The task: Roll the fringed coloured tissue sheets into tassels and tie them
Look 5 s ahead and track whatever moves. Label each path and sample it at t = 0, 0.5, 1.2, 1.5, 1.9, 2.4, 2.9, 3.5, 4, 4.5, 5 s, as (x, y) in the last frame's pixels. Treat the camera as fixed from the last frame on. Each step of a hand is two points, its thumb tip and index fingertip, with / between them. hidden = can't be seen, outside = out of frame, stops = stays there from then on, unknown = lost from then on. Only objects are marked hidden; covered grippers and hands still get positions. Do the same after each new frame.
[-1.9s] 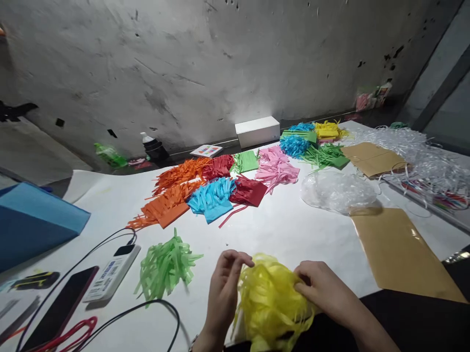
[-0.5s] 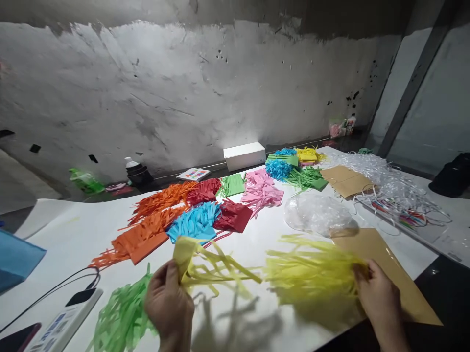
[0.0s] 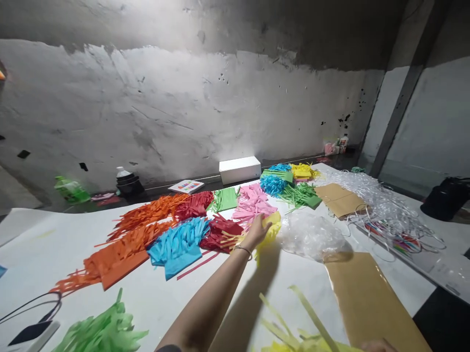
folded yellow fringed tissue bundle: (267, 233) (253, 244) stops
yellow fringed tissue sheet: (299, 324) (282, 344) outside outside (262, 342) (227, 346) (222, 348) (234, 351) outside stops
left hand: (271, 216)/(267, 212) (261, 328)/(277, 311) outside outside outside/(223, 351) outside outside/(243, 349) outside/(233, 349) outside outside outside

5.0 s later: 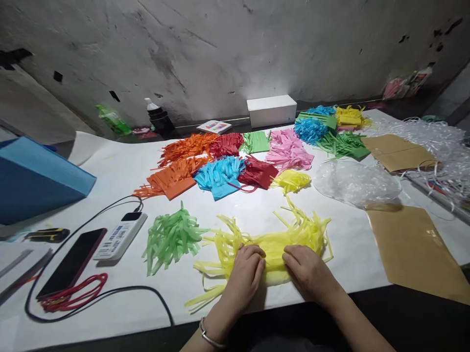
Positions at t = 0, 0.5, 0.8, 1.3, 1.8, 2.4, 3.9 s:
left hand: (262, 259)/(267, 264) (261, 264)/(268, 267) (261, 246)/(261, 257) (257, 242)/(256, 248) (263, 255)/(268, 252) (254, 247)/(256, 254) (256, 253)/(259, 256)
right hand: (289, 261)/(282, 261) (291, 259)/(285, 263) (288, 240)/(287, 248) (292, 233)/(288, 232) (280, 253)/(276, 258) (286, 242)/(287, 250) (282, 247)/(279, 253)

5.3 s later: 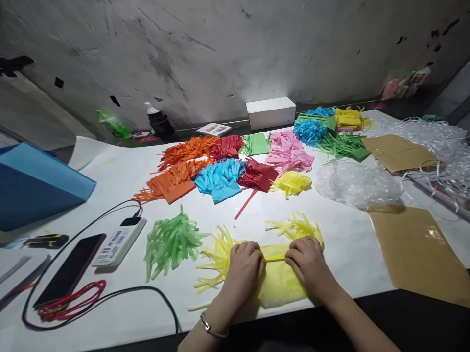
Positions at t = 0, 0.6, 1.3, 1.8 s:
yellow fringed tissue sheet: (274, 253) (275, 252) (270, 248) (421, 235)
yellow fringed tissue sheet: (279, 284) (279, 284) (279, 284) (282, 249)
left hand: (262, 256)/(263, 261) (267, 254)/(268, 261) (268, 255)/(273, 261) (269, 252)/(277, 250)
right hand: (288, 255)/(287, 261) (286, 256)/(283, 262) (276, 243)/(275, 250) (461, 257)/(442, 244)

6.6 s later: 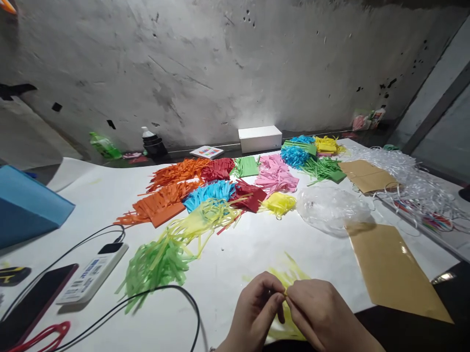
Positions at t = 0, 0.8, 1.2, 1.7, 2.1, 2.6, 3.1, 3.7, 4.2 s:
yellow fringed tissue sheet: (286, 301) (289, 319) (288, 317) (285, 328) (285, 325) (284, 327) (283, 331) (283, 324) (286, 320)
left hand: (282, 294)/(284, 298) (283, 302)/(285, 307) (280, 304)/(282, 305) (282, 305)/(280, 305) (283, 308)/(282, 311) (282, 309)/(280, 318) (282, 309)/(280, 318) (275, 299)/(272, 309) (280, 297)/(279, 303)
right hand: (289, 303)/(292, 319) (285, 308)/(291, 324) (293, 303)/(290, 317) (288, 311)/(279, 305) (288, 314)/(279, 318) (288, 317)/(282, 327) (289, 318)/(282, 331) (294, 313)/(287, 320) (292, 309)/(278, 300)

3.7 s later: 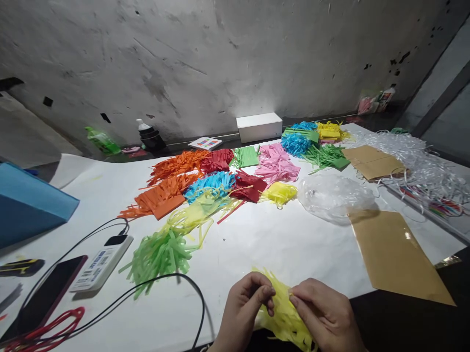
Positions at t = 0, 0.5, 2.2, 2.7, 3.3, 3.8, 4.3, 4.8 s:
yellow fringed tissue sheet: (283, 308) (286, 304) (254, 309) (161, 249) (171, 260) stops
yellow fringed tissue sheet: (201, 209) (201, 209) (201, 209) (201, 209) (233, 245) (259, 274) (268, 272) (261, 269)
left hand: (273, 286)/(272, 295) (279, 285)/(278, 290) (234, 278)/(237, 289) (193, 219)/(191, 217) (245, 272)/(251, 273) (249, 301)/(251, 304) (251, 301)/(252, 306) (249, 269)/(245, 285)
right hand: (293, 299)/(285, 306) (290, 295)/(276, 287) unknown

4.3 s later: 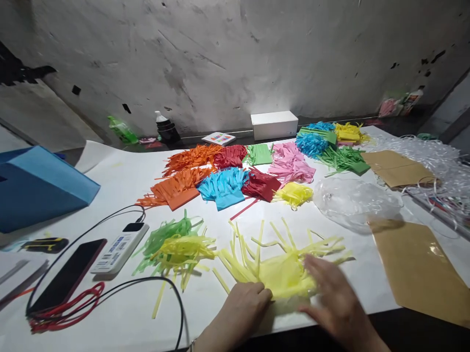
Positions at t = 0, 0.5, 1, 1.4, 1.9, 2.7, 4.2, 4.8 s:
yellow fringed tissue sheet: (281, 274) (275, 269) (277, 265) (277, 263) (272, 262) (277, 271) (276, 281) (273, 285)
left hand: (264, 300)/(264, 306) (263, 268)/(258, 284) (265, 263)/(260, 271) (260, 256)/(257, 267) (256, 253)/(252, 261) (261, 280)/(266, 285) (258, 279)/(255, 291) (264, 292)/(268, 294)
right hand: (303, 290)/(303, 263) (292, 263)/(291, 270) (295, 257)/(291, 263) (296, 255)/(293, 260) (284, 273)/(274, 271) (329, 256)/(321, 248) (293, 271)/(292, 279) (283, 288)/(280, 290)

